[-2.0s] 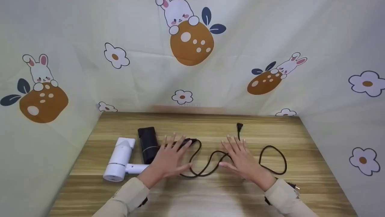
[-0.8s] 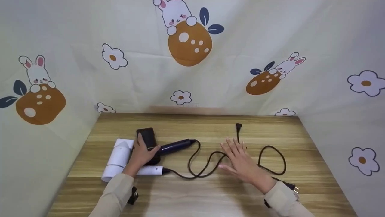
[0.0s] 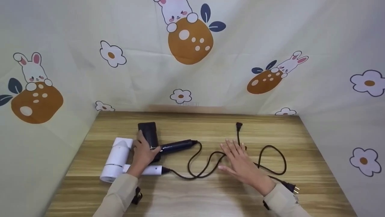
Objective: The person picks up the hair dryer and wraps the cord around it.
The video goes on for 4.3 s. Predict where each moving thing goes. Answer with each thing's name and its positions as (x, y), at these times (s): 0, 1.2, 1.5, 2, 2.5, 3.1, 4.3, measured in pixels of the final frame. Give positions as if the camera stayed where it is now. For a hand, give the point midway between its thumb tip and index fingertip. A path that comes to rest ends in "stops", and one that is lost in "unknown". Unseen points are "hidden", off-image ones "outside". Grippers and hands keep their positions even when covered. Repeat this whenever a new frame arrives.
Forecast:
black hair dryer: (150, 143) (157, 132) (161, 131) (163, 136) (160, 138) (159, 137) (169, 146)
left hand: (147, 140) (151, 132) (157, 132) (162, 137) (160, 139) (159, 136) (169, 146)
right hand: (218, 157) (222, 148) (221, 146) (229, 147) (230, 157) (228, 159) unknown

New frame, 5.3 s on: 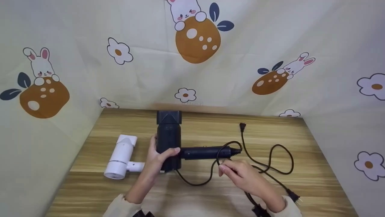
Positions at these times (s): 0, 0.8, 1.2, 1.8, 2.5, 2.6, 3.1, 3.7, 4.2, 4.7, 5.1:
black hair dryer: (170, 142) (176, 149) (177, 151) (167, 142) (163, 138) (165, 140) (169, 143) (175, 150) (180, 152) (176, 143) (171, 139)
left hand: (168, 142) (174, 149) (176, 151) (167, 142) (164, 140) (165, 141) (168, 144) (174, 151) (179, 152) (175, 144) (172, 139)
right hand: (218, 173) (227, 168) (224, 166) (220, 164) (210, 176) (210, 175) (214, 162) (219, 168) (225, 170) (225, 168) (220, 174)

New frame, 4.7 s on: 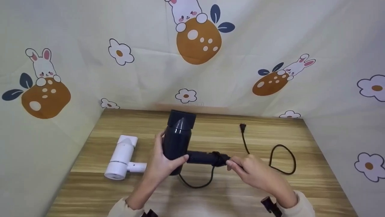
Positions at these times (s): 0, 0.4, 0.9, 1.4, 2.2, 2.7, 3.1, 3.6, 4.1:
black hair dryer: (177, 144) (172, 139) (174, 142) (177, 146) (179, 149) (178, 144) (172, 140) (169, 141) (173, 145)
right hand: (225, 169) (220, 175) (211, 172) unknown

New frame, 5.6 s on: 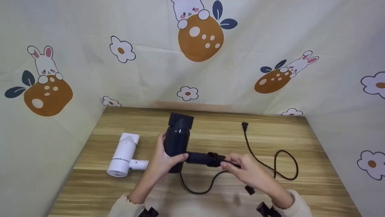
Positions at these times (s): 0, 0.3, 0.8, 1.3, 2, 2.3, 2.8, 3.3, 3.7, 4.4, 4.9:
black hair dryer: (177, 144) (167, 137) (167, 139) (173, 144) (183, 153) (183, 152) (178, 146) (174, 142) (174, 143) (182, 150) (186, 152)
left hand: (176, 144) (167, 137) (167, 139) (173, 143) (183, 154) (182, 153) (177, 145) (174, 141) (175, 143) (181, 148) (185, 152)
right hand: (220, 168) (211, 182) (207, 176) (215, 157) (222, 162) (227, 163) (220, 174) (205, 182) (204, 172) (214, 159) (218, 169)

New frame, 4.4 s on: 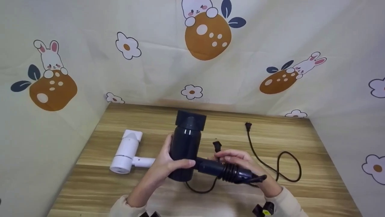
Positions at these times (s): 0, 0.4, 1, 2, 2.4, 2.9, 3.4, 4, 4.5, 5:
black hair dryer: (186, 148) (190, 150) (192, 149) (195, 146) (222, 132) (267, 122) (286, 125) stops
left hand: (185, 147) (189, 151) (191, 150) (189, 141) (186, 143) (186, 152) (188, 154) (190, 154) (182, 154) (173, 150)
right hand: (219, 158) (222, 169) (220, 174) (219, 169) (242, 160) (274, 147) (290, 147) (282, 149) (281, 148) (262, 139)

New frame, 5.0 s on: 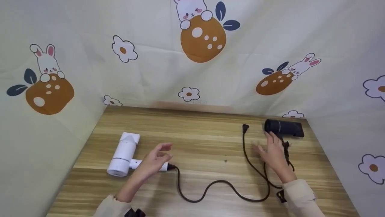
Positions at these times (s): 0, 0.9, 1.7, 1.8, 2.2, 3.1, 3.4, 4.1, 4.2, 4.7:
white hair dryer: (123, 155) (123, 155) (127, 153) (128, 151) (140, 143) (155, 141) (159, 140) (164, 146) (164, 148) (167, 149)
left hand: (170, 152) (127, 148) (123, 152) (125, 150) (140, 144) (154, 138) (156, 138) (163, 143) (164, 144) (167, 145)
right hand: (259, 140) (229, 157) (227, 160) (227, 160) (218, 159) (237, 155) (219, 162) (216, 173) (219, 172) (219, 166)

